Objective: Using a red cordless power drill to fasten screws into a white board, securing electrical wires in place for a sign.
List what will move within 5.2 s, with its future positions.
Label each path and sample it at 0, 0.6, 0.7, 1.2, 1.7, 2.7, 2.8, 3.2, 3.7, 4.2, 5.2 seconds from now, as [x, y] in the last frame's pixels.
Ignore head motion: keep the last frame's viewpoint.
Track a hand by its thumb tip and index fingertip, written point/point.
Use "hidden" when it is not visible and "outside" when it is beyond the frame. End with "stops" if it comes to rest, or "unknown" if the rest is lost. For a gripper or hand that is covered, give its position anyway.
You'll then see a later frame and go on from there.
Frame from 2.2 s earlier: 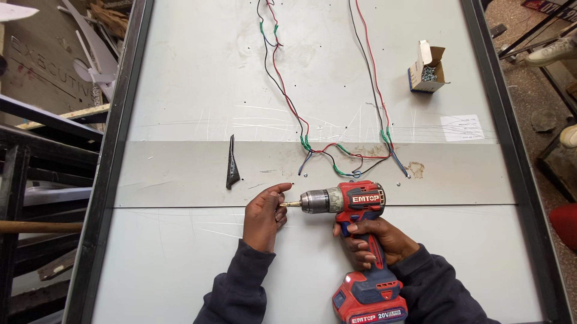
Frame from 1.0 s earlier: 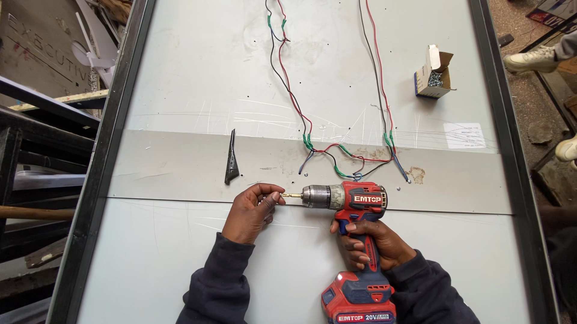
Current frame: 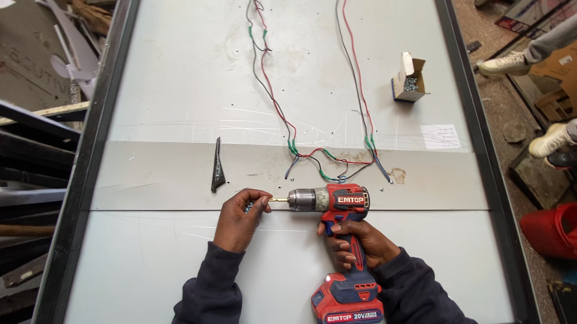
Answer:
red cordless drill: [347, 237] [348, 238] [347, 238] [363, 233] [366, 230] [351, 231] stops
small silver screw: [270, 200] [275, 201] [276, 200] hidden hidden [251, 197] [256, 197] [268, 199] [267, 198] [268, 196] [271, 194]
left hand: [267, 197]/[270, 199] [275, 197]/[276, 201] [276, 197]/[279, 196] [276, 205]/[272, 201] [276, 219]/[269, 216] [249, 197]/[248, 195] [254, 196]/[254, 195] [264, 192]/[267, 197] [263, 192]/[267, 198] [263, 193]/[266, 198] [269, 191]/[269, 193]
right hand: [334, 230]/[321, 233] [333, 232]/[320, 234] [333, 231]/[320, 233] [349, 226]/[335, 225] [351, 220]/[340, 220] [337, 227]/[327, 230] stops

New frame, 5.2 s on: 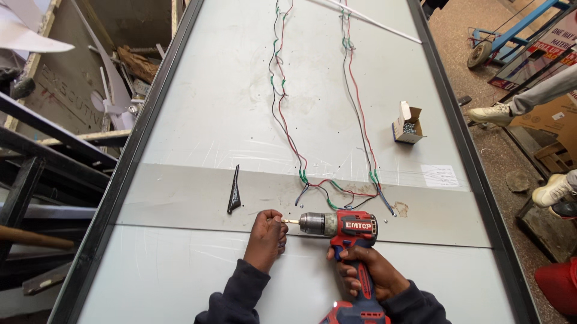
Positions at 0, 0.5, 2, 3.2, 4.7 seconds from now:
red cordless drill: [354, 258] [364, 259] [339, 217] [331, 201] [331, 200]
small silver screw: [281, 220] [298, 220] [284, 216] [285, 215] hidden
left hand: [280, 217]/[280, 218] [294, 215]/[306, 215] [319, 242]/[331, 229] [237, 215]/[227, 226] [233, 213]/[229, 225]
right hand: [341, 255]/[331, 258] [348, 268]/[338, 264] [314, 227]/[316, 216] [328, 216]/[336, 220] [332, 217]/[343, 223]

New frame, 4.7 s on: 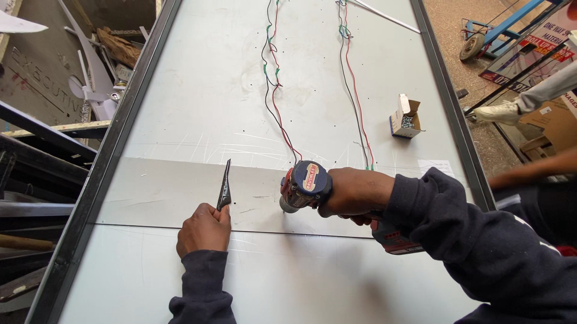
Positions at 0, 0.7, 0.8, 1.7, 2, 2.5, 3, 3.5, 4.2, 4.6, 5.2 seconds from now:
red cordless drill: [328, 198] [329, 200] [328, 200] [327, 199] [326, 199] [326, 200] [325, 199] [325, 198] [323, 197] [319, 193] [306, 188]
right hand: [329, 215]/[341, 222] [330, 217]/[342, 223] [330, 217]/[340, 222] [330, 216]/[342, 222] [328, 216]/[340, 220] [328, 216]/[340, 219] [328, 214]/[340, 218] [329, 215]/[339, 216] [328, 213]/[338, 213] [324, 207]/[332, 205] [324, 204]/[321, 191]

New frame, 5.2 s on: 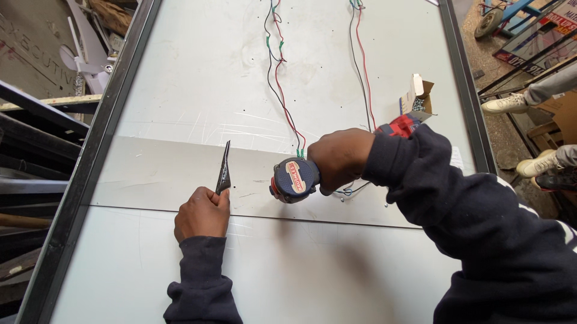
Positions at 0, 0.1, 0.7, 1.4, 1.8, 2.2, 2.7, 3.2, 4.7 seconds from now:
red cordless drill: [308, 173] [308, 174] [314, 189] [367, 246] [368, 247] [352, 245] stops
left hand: [224, 195]/[218, 207] [223, 196]/[218, 207] [221, 187]/[224, 181] [253, 181]/[252, 188] [276, 193]/[281, 191] [280, 201]/[286, 198] [277, 200]/[282, 194] [275, 195]/[282, 192] [247, 184]/[242, 178]
right hand: [327, 190]/[325, 176] [328, 191]/[325, 177] [329, 207]/[329, 193] [349, 268]/[339, 253] [353, 253]/[338, 251] [340, 243]/[329, 240] [338, 242]/[327, 239] stops

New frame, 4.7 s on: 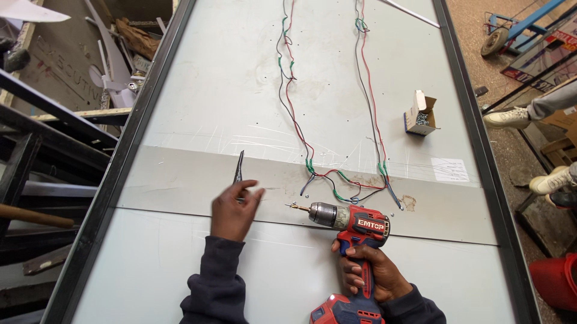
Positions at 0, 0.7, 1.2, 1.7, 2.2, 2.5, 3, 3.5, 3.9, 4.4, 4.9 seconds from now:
red cordless drill: [359, 254] [332, 232] [314, 221] [305, 214] [269, 177] [262, 177] [269, 174] stops
black pointed plastic piece: [239, 174] [204, 168] stops
small silver screw: [288, 205] [252, 195] [238, 196] [236, 197] [240, 198] [240, 198] [240, 198] [239, 199] [239, 199] hidden hidden
left hand: [261, 192]/[256, 186] [195, 192]/[177, 186] [236, 193]/[239, 188] [237, 195]/[242, 191] [234, 197]/[236, 190] [227, 190]/[226, 183] stops
right hand: [347, 252]/[335, 249] [314, 223]/[302, 224] [290, 218]/[292, 215] [283, 220]/[287, 218] [272, 197]/[281, 198] [270, 196]/[276, 197] [279, 191]/[283, 193] stops

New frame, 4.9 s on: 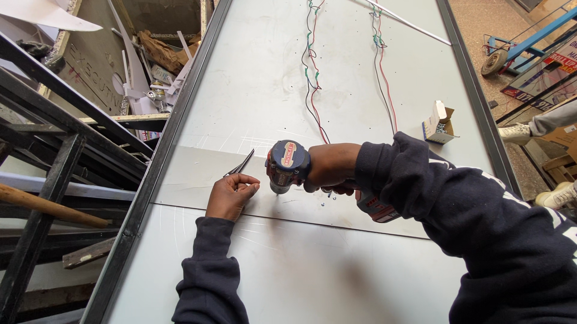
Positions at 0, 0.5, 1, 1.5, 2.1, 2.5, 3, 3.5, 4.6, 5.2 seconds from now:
red cordless drill: [306, 172] [306, 172] [306, 173] [305, 173] [307, 173] [307, 173] [306, 173] [299, 169] [289, 163] [394, 268]
left hand: [259, 189]/[257, 183] [259, 189]/[256, 183] [258, 189]/[256, 184] [258, 189]/[256, 184] [258, 189]/[256, 184] [258, 189]/[256, 183] [258, 189]/[256, 184] [258, 189]/[256, 184] [256, 186]/[254, 181] [258, 205]/[265, 186]
right hand: [316, 189]/[317, 189] [317, 188]/[317, 189] [315, 188]/[315, 189] [317, 189]/[316, 189] [318, 188]/[318, 189] [317, 188]/[317, 189] [317, 190]/[317, 190] [316, 184]/[316, 182] [308, 181]/[307, 179] [374, 281]/[360, 244]

